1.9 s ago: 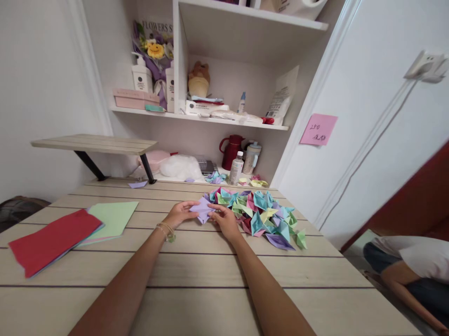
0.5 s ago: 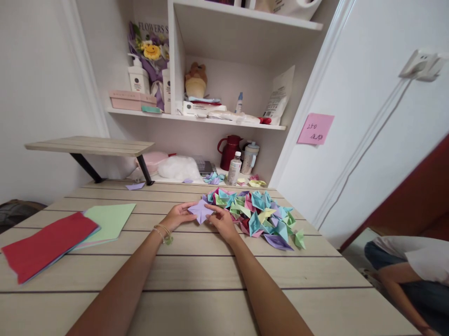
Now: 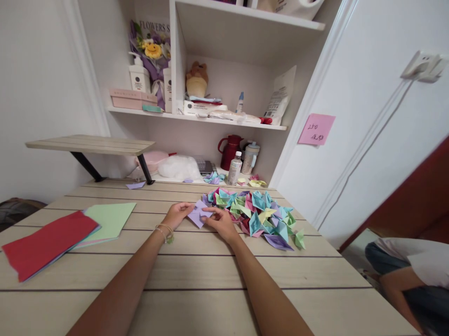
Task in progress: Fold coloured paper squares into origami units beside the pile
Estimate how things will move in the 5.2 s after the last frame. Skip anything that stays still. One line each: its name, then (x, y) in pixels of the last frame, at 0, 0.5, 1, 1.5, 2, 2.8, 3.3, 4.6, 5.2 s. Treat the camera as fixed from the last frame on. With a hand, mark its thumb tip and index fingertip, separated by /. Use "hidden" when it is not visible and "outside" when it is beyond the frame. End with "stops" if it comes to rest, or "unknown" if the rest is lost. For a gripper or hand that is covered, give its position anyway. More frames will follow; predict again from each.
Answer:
small lavender origami paper: (199, 215) (198, 217) (201, 217) (200, 215) (199, 214) (198, 214) (200, 205) (197, 218) (198, 216)
left hand: (196, 209)/(196, 207) (196, 209)/(191, 205) (200, 218)/(201, 209) (199, 218)/(199, 208) (198, 217)/(198, 206) (196, 208)/(194, 215) (196, 209)/(194, 205) (199, 215)/(195, 217) (199, 213)/(195, 211)

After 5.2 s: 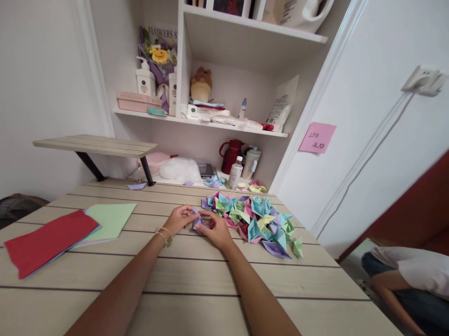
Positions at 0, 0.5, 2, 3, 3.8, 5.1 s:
right hand: (197, 228)/(199, 215) (205, 219)/(201, 218) stops

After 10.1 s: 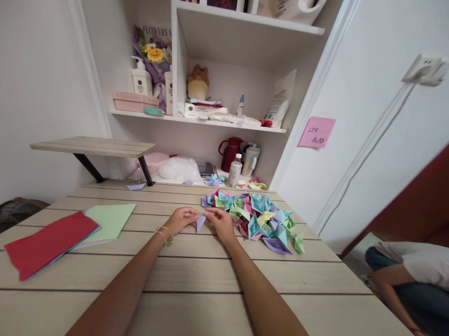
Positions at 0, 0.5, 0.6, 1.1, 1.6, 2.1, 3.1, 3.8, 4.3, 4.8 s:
right hand: (207, 214)/(205, 211) (204, 218)/(202, 213) (204, 219)/(202, 214) (205, 220)/(201, 213) (206, 216)/(203, 213) (202, 220)/(205, 212) (205, 219)/(203, 219) (202, 220)/(202, 220) (201, 223)/(200, 222) (203, 219)/(202, 218)

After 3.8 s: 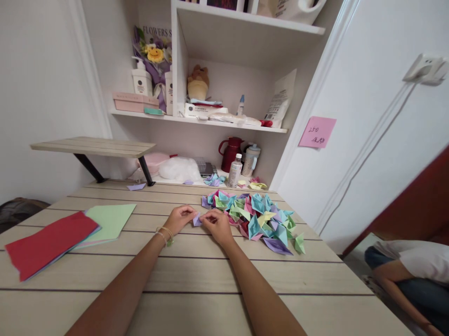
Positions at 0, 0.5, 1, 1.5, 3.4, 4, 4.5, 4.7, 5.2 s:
red paper sheet: (53, 242) (53, 242) (53, 242) (53, 242) (25, 249) (36, 251) (175, 224) (190, 222) (196, 201)
left hand: (198, 215)/(197, 217) (197, 213)/(194, 214) (199, 220)/(197, 217) (198, 217)/(194, 215) (189, 212)/(191, 210) (192, 214)/(195, 211) (190, 209)/(195, 207) (188, 212)/(190, 201) (191, 210)/(184, 198)
right hand: (202, 220)/(202, 220) (201, 223)/(200, 222) (203, 219)/(202, 218) (199, 221)/(200, 220) (77, 256)/(60, 229) (67, 251)/(70, 255) (197, 224)/(191, 222) (207, 221)/(204, 216) (209, 211)/(212, 213)

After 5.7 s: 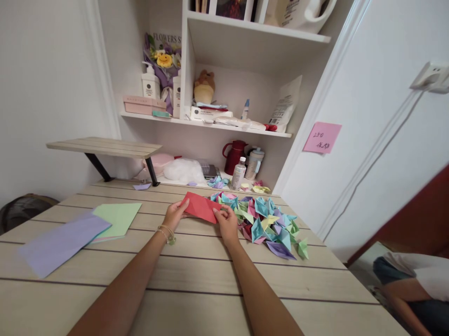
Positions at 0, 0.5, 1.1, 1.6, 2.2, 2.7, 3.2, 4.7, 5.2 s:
red paper sheet: (202, 208) (204, 205) (191, 208) (197, 218) (204, 207) (205, 207) (202, 203) (203, 210) (205, 211)
left hand: (190, 202)/(192, 203) (188, 204)/(187, 199) (193, 211)/(192, 200) (197, 219)/(196, 212) (199, 213)/(196, 211) (202, 215)/(202, 209) (197, 210)/(196, 203) (200, 218)/(198, 209) (200, 212)/(198, 212)
right hand: (216, 211)/(218, 207) (223, 209)/(220, 203) (206, 221)/(201, 214) (208, 219)/(202, 212) (210, 212)/(213, 209) (205, 217)/(206, 210) (203, 220)/(206, 207) (207, 216)/(208, 210) (208, 213)/(208, 214)

